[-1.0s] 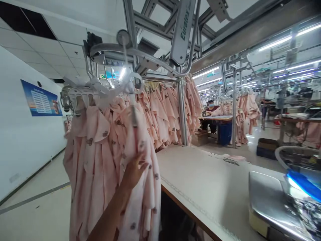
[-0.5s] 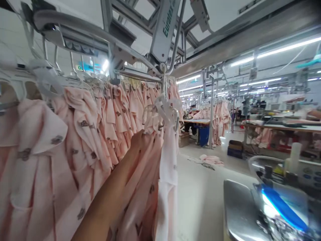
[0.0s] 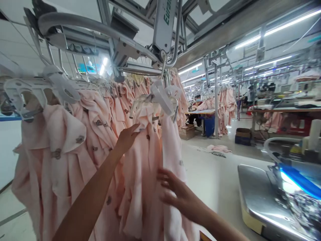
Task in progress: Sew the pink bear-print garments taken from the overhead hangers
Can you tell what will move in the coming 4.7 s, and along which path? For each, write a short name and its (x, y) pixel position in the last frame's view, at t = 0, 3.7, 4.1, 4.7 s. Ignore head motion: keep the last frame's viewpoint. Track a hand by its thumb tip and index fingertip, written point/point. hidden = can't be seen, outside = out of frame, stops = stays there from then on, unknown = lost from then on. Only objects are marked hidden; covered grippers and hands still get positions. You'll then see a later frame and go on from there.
pink bear-print garment on a clip hanger: (153, 177) (199, 172) (197, 179) (199, 181)
left hand: (140, 132)/(141, 125) (282, 223)/(288, 235) outside outside
right hand: (161, 195)/(158, 170) outside outside outside

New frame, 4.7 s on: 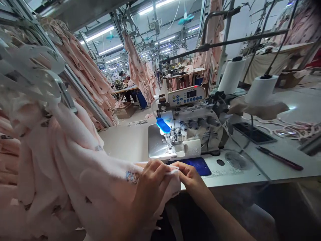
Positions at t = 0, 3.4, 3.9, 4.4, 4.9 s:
pink bear-print garment on a clip hanger: (88, 181) (69, 196) (71, 198) (76, 192) (76, 185)
right hand: (170, 170)/(168, 175) (130, 233)/(122, 234) outside (130, 209)/(130, 186) (137, 209)/(137, 180)

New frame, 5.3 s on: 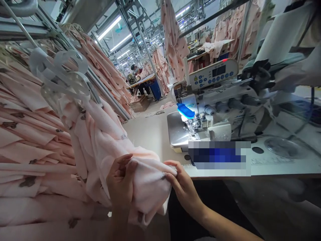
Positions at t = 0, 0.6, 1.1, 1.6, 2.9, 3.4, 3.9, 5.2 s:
pink bear-print garment on a clip hanger: (115, 164) (111, 167) (111, 167) (110, 164) (114, 180) (82, 187) (120, 169) (121, 151)
left hand: (135, 160)/(131, 156) (153, 172)/(154, 161) (155, 173)/(154, 165) (142, 166)/(137, 158) unknown
right hand: (165, 174)/(163, 165) (163, 180)/(162, 175) (167, 178)/(165, 180) (169, 188)/(175, 193) (199, 190)/(190, 198) (153, 182)/(153, 180) (189, 155)/(182, 155) (190, 150)/(191, 141)

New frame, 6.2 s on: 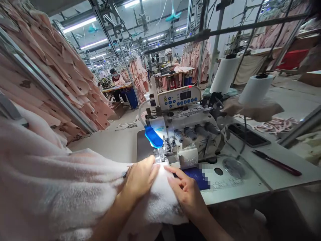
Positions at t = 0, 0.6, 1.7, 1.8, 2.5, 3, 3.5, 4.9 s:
pink bear-print garment on a clip hanger: (70, 191) (73, 199) (67, 217) (68, 215) (89, 189) (69, 189) (67, 198) outside
left hand: (156, 164)/(153, 169) (162, 197)/(170, 191) (174, 218)/(175, 211) (170, 215)/(173, 202) (151, 186)/(165, 168) (152, 161)/(160, 152) (150, 144)/(154, 145) unknown
right hand: (168, 178)/(164, 172) (172, 190)/(172, 177) (185, 213)/(180, 218) (185, 210)/(181, 216) (176, 180)/(170, 178) (172, 170)/(168, 169) (157, 197)/(153, 190) unknown

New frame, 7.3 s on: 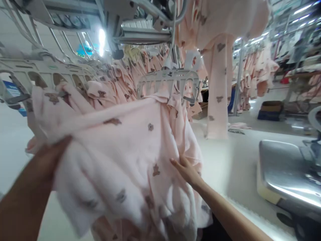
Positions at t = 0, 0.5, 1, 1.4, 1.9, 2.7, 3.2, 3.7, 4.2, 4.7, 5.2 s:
pink bear-print garment on a clip hanger: (138, 164) (160, 167) (186, 170) (185, 161) (198, 155) (211, 153) (212, 152) (220, 153) (218, 155) (218, 160) (227, 163)

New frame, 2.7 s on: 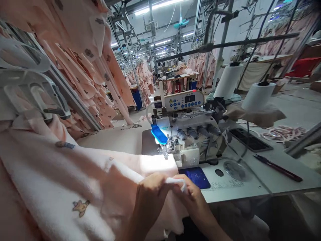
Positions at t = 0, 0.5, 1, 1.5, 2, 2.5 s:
pink bear-print garment on a clip hanger: (80, 191) (86, 185) (94, 182) (96, 182) (93, 192) (98, 193)
left hand: (167, 182)/(167, 189) (159, 157)/(155, 164) (154, 160)/(155, 165) (154, 153)/(156, 154) (168, 201)/(173, 192) (167, 210)/(174, 203)
right hand: (174, 185)/(171, 186) (170, 171)/(174, 166) (171, 182)/(167, 170) (170, 170)/(170, 157) (168, 190)/(166, 185) (180, 213)/(172, 213)

